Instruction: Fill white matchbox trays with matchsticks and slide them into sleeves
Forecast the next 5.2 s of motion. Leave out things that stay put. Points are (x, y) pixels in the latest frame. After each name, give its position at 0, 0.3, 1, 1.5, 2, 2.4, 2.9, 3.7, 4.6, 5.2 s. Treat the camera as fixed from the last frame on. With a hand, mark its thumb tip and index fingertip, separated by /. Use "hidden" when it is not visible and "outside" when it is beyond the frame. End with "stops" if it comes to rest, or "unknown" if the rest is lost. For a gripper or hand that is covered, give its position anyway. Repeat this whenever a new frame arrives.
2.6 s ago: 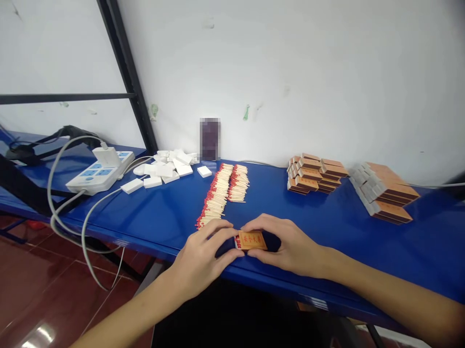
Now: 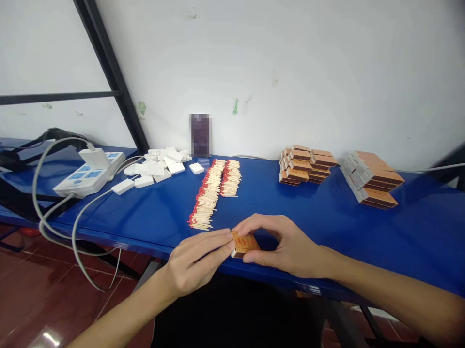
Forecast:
orange matchbox sleeve: (247, 245) (245, 245) (248, 252) (249, 252) (405, 191) (387, 191) (387, 191) hidden (382, 191) (382, 191)
white matchbox tray with matches: (234, 246) (235, 246) (235, 251) (236, 253) (383, 188) (371, 190) (369, 189) hidden hidden (363, 189)
white matchbox tray: (196, 168) (196, 168) (196, 168) (196, 168) (196, 168) (196, 168) (196, 168) (191, 166) (225, 251) (228, 244)
orange matchbox sleeve: hidden hidden hidden hidden hidden hidden hidden (299, 163) (295, 171) hidden
left hand: (225, 251)/(237, 247) (222, 250)/(239, 243) (224, 254)/(234, 252) (224, 255)/(235, 255) (232, 275)/(238, 251) (226, 272)/(237, 256) (203, 205)/(216, 208) (188, 169)/(196, 163) (216, 259)/(221, 239) (219, 257)/(223, 230)
right hand: (245, 261)/(239, 238) (244, 260)/(239, 240) (249, 269)/(235, 254) (249, 270)/(233, 261) (386, 199)/(386, 191) (378, 199)/(366, 192) (362, 195)/(351, 190) (306, 168)/(297, 164) (291, 177)/(285, 168) (236, 197)/(235, 198)

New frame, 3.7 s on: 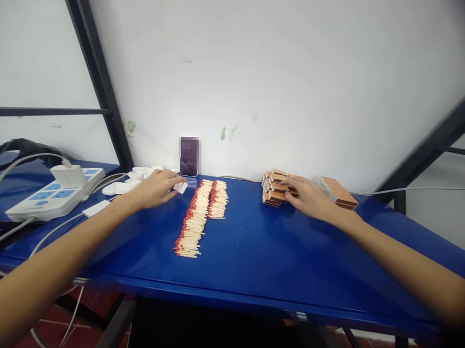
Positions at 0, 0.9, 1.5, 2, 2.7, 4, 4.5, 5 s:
white matchbox tray: (180, 187) (215, 281) (218, 272) (218, 272) (217, 283) (208, 271) stops
orange matchbox sleeve: (280, 187) (278, 196) hidden hidden hidden (265, 226) stops
left hand: (177, 189)/(185, 184) (205, 290)/(211, 267) (210, 290)/(213, 257) (190, 284)/(209, 259) (202, 290)/(211, 264) (198, 284)/(208, 278) stops
right hand: (286, 192)/(278, 187) (274, 200)/(269, 191) (224, 219)/(223, 219) (225, 230)/(226, 233) (225, 227)/(226, 231) (219, 233)/(223, 235) (220, 233)/(224, 237) (218, 215)/(218, 219)

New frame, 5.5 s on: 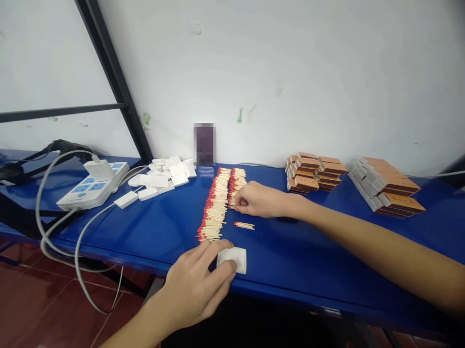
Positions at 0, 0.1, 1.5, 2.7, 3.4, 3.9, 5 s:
right hand: (242, 208)/(244, 214) (242, 209)/(244, 215) (250, 222)/(252, 226) (249, 215)/(249, 219) (244, 205)/(245, 211) stops

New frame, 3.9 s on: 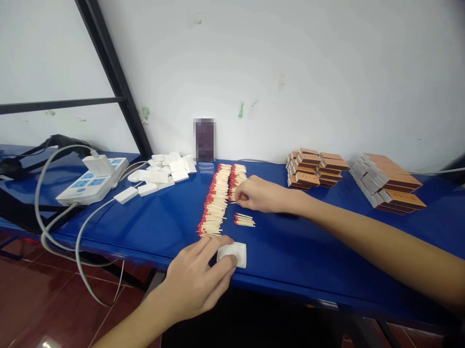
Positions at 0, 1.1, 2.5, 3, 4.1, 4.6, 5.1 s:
right hand: (245, 201)/(247, 207) (246, 201)/(247, 205) (245, 206)/(249, 209) (247, 210)/(248, 214) (243, 217)/(249, 217) (240, 222)/(250, 218) (238, 228)/(250, 220)

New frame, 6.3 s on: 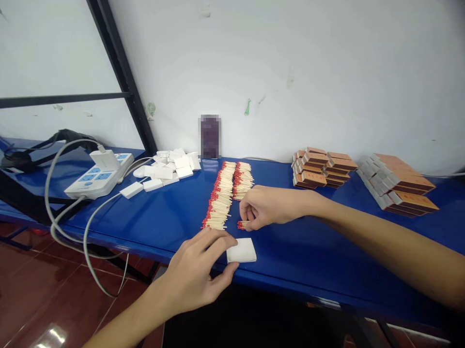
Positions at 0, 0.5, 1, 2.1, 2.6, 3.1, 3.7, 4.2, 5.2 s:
small bunch of red-tipped matchsticks: (246, 224) (246, 225) (246, 225) (238, 235) (239, 252) (241, 253) (244, 253) (243, 258) (241, 265)
left hand: (232, 261)/(238, 247) (232, 260)/(238, 246) (232, 259)/(238, 244) (232, 258)/(225, 243) (233, 258)/(232, 248) (235, 261)/(237, 254) (233, 258)/(237, 258) (234, 263)/(233, 255) (230, 270)/(212, 274)
right hand: (249, 231)/(251, 229) (251, 229)/(250, 231) (253, 230)/(254, 231) (239, 242)/(236, 245) (242, 254)/(242, 257) (263, 252)/(268, 247) (260, 253)/(266, 255) (263, 247)/(278, 248) (251, 229)/(253, 227)

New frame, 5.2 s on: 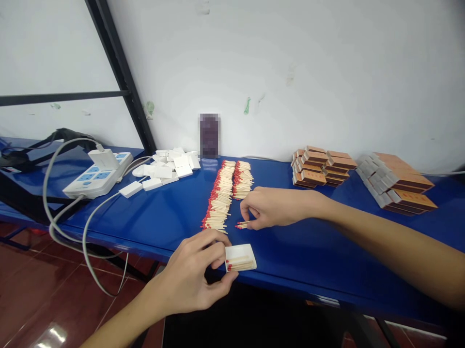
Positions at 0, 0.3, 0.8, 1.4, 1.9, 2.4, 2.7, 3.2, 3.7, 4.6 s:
white matchbox tray: (240, 257) (240, 254) (240, 253) (237, 250) (237, 249) (237, 249) (238, 250) (237, 249) (239, 249) (242, 250)
small bunch of red-tipped matchsticks: (240, 264) (241, 261) (241, 260) (236, 253) (236, 254) (237, 254) (237, 254) (237, 255) (239, 256) (241, 257)
few red-tipped matchsticks: (245, 224) (246, 227) (244, 226) (237, 249) (236, 251) hidden hidden hidden hidden hidden
left hand: (230, 269)/(212, 272) (231, 264)/(213, 269) (231, 263)/(213, 267) (230, 258)/(223, 255) (233, 259)/(238, 249) (234, 261)/(238, 253) (232, 262)/(237, 254) (224, 255)/(239, 251) (226, 258)/(240, 254) (232, 264)/(238, 254)
right hand: (250, 228)/(252, 226) (254, 230)/(254, 230) (254, 230)/(255, 230) (247, 251)/(246, 255) (241, 252)/(244, 258) (242, 253)/(245, 257) (249, 249)/(248, 258) (260, 195)/(260, 198) (254, 197)/(251, 200) (247, 199)/(250, 202)

